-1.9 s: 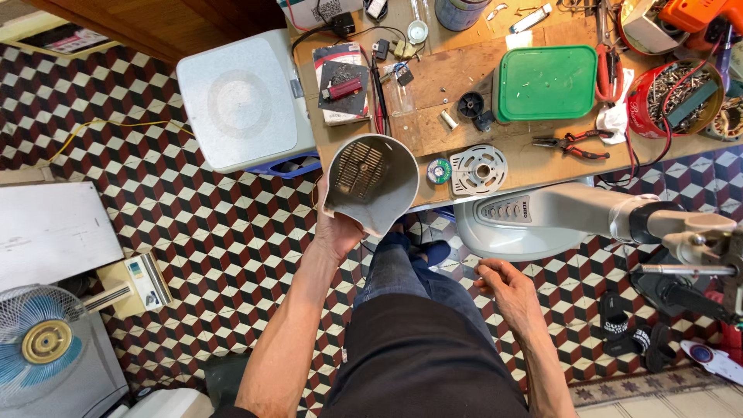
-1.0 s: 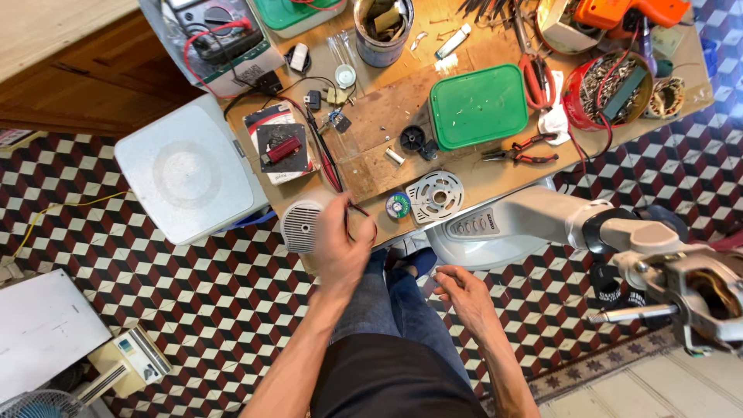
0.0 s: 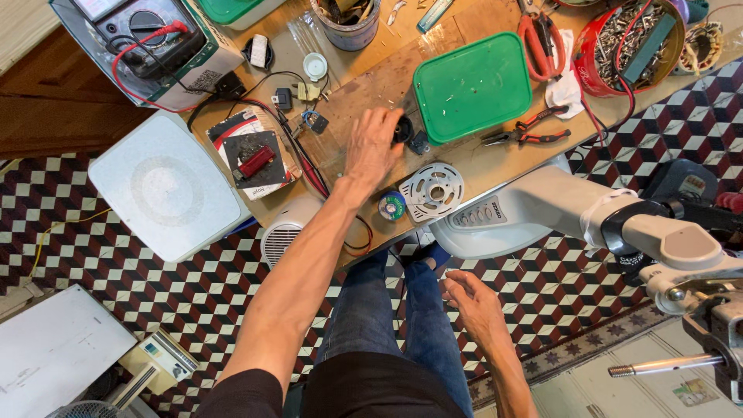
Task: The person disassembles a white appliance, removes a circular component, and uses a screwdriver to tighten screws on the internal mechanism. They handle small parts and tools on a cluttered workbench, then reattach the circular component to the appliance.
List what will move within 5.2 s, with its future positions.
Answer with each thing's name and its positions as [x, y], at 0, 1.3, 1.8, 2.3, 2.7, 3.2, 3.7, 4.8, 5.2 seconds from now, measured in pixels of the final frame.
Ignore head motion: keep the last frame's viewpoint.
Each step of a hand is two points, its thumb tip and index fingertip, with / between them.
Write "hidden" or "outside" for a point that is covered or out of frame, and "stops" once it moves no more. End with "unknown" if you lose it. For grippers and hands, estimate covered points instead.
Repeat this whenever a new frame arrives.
small white plastic tube: hidden [368, 145] [382, 163] [384, 206] [375, 174] [384, 158] [394, 140] stops
black round cap: [401, 129] [354, 161] stops
plastic box with green lid: [472, 87] [472, 87] [472, 87] [472, 87] [472, 87] [473, 88] [468, 65] [439, 39] [439, 39]
small black capacitor: [419, 143] [419, 143] [419, 143] [419, 143] [419, 143] [419, 143] [419, 143] [423, 139] [364, 107]
left hand: [401, 145]/[400, 107] [371, 160]/[339, 139] [390, 176]/[372, 149] [392, 210]/[381, 195] [382, 175]/[375, 170] [434, 112]/[410, 108] [427, 52]/[410, 59] [423, 153]/[418, 135] [370, 123]/[357, 110]

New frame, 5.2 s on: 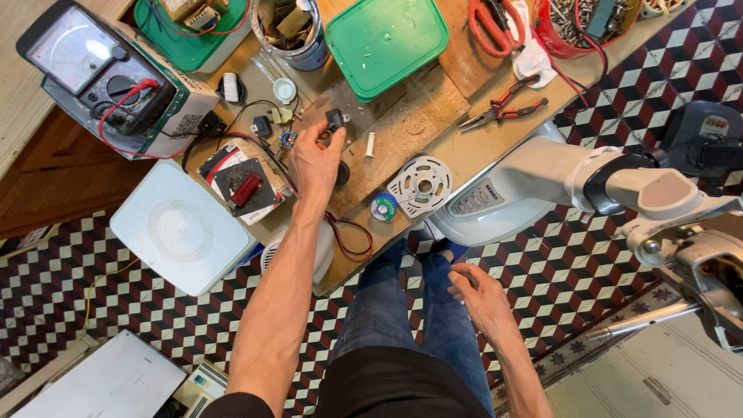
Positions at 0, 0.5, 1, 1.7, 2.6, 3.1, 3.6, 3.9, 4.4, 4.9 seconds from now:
small metal screws: hidden hidden hidden hidden [326, 136] [358, 173] [397, 220] [406, 210] [413, 209] hidden
left hand: [342, 133]/[328, 123] [339, 156]/[333, 151] [337, 147]/[331, 146] [336, 137]/[332, 126] [318, 136]/[325, 139] [378, 224]/[379, 213] [375, 229]/[364, 194] [346, 149]/[340, 130] [350, 146]/[346, 140] [304, 163]/[307, 159]
right hand: [455, 275]/[452, 271] [447, 272]/[446, 267] [448, 273]/[448, 269] [450, 276]/[449, 273] [444, 274]/[443, 269] [410, 200]/[381, 206] [408, 196]/[387, 199] [436, 188]/[400, 191] [447, 186]/[404, 183] [415, 183]/[406, 178]

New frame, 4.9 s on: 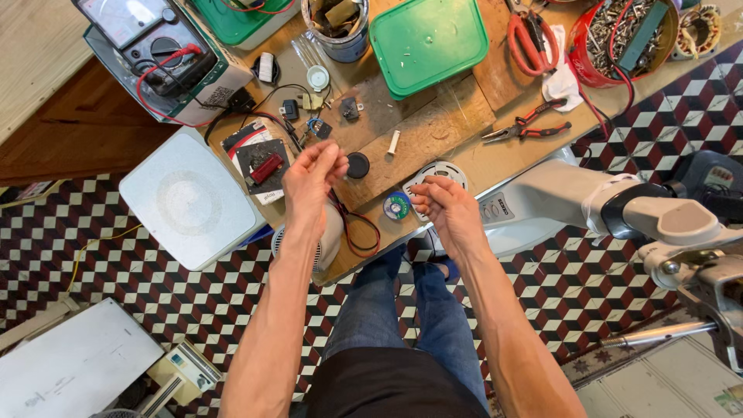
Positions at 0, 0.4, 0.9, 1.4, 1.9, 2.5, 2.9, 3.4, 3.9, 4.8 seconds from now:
white round perforated plate: [441, 176] [441, 176] [441, 176] [441, 176] [435, 189] [437, 189] [440, 224] [441, 221] [454, 267] [612, 375]
left hand: [331, 148]/[333, 146] [337, 182]/[349, 181] [393, 216]/[392, 207] [403, 218]/[407, 210] [436, 215]/[414, 215] [448, 199]/[415, 212] [437, 238]/[432, 231] [433, 234]/[404, 203] [433, 309]/[431, 274] [586, 379]/[602, 381]
right hand: [434, 185]/[425, 179] [415, 135]/[416, 136] [411, 195]/[397, 202] [470, 261]/[458, 252] [507, 311]/[492, 303] [546, 341]/[527, 326] [566, 335]/[543, 322] [593, 346]/[572, 337] [605, 346]/[577, 343] outside/[592, 407]

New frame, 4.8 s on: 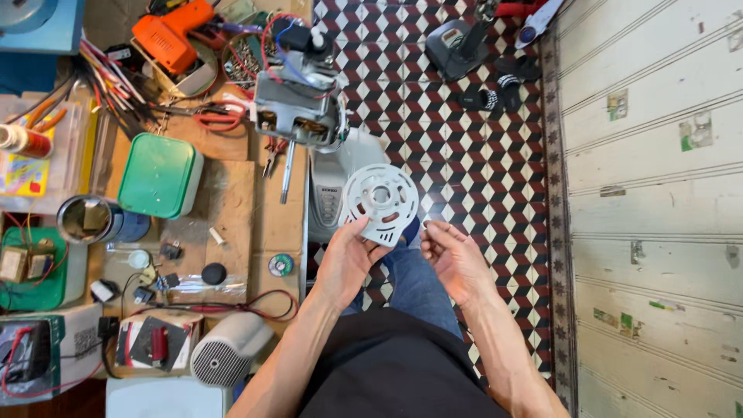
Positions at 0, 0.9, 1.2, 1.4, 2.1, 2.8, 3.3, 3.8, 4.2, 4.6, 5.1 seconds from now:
white round perforated plate: [380, 202] [360, 220] [369, 225] [367, 224] [357, 227] [358, 232] [361, 239] [363, 243] [367, 249] [362, 256] [300, 249]
left hand: [361, 221]/[379, 211] [356, 246]/[352, 225] [360, 249]/[360, 229] [358, 249]/[360, 231] [346, 250]/[342, 229] [337, 244]/[342, 226] [338, 244]/[348, 233] [341, 247]/[350, 235] [342, 251]/[353, 239] [333, 253]/[342, 242] [262, 259]/[271, 251]
right hand: [433, 227]/[428, 225] [377, 215]/[373, 211] [381, 218]/[380, 216] [379, 219]/[378, 216] [406, 212]/[404, 209] [353, 219]/[349, 216] [348, 228]/[350, 225] [348, 237]/[349, 233] [348, 243]/[351, 238] [341, 239]/[338, 220] [297, 243]/[292, 230]

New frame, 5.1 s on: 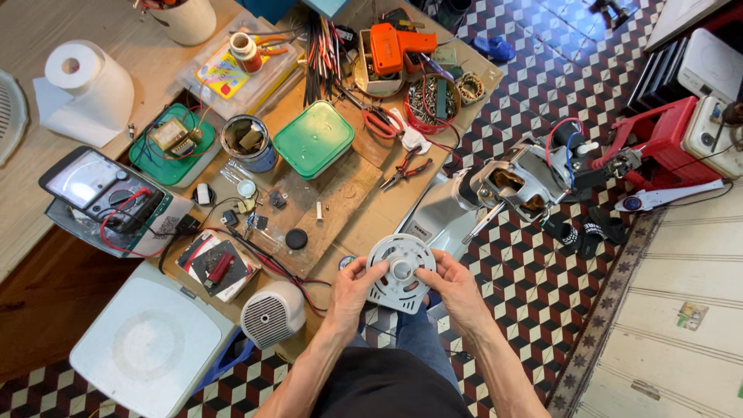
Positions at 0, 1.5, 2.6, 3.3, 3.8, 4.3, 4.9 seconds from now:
white round perforated plate: [401, 272] hidden [412, 230] [391, 160] [400, 177] [437, 165] [499, 242]
purple-handled screwdriver: hidden [427, 64] [673, 184] [523, 236] [545, 218] [556, 219] [582, 289]
right hand: [419, 272]/[415, 256] [439, 67]/[442, 60] [625, 173]/[628, 195] [509, 210]/[488, 219] [536, 184]/[519, 194] [543, 190]/[515, 197] [554, 275]/[535, 263]

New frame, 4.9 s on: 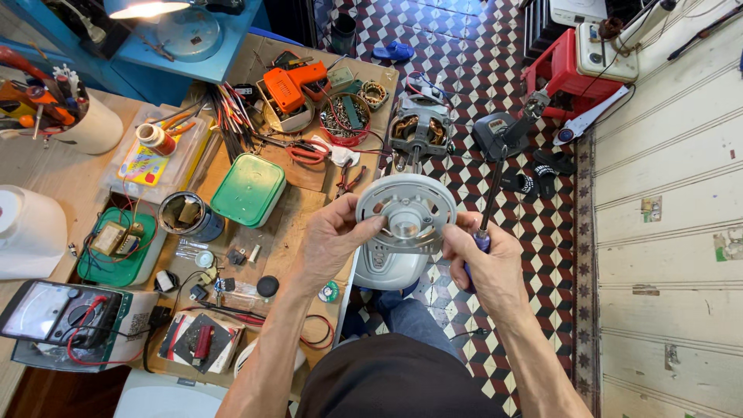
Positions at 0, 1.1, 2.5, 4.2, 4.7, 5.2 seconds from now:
white round perforated plate: [405, 216] [416, 152] [419, 145] hidden [418, 154] [418, 146]
purple-handled screwdriver: [484, 226] [471, 165] [473, 241] [519, 344] [446, 309] [402, 238]
left hand: [379, 221]/[383, 207] [395, 157]/[385, 135] [396, 152]/[385, 135] unknown
right hand: [456, 224]/[444, 222] [446, 167]/[442, 168] [475, 229]/[459, 225] [510, 336]/[503, 339] [450, 310]/[435, 285] [398, 236]/[401, 216]

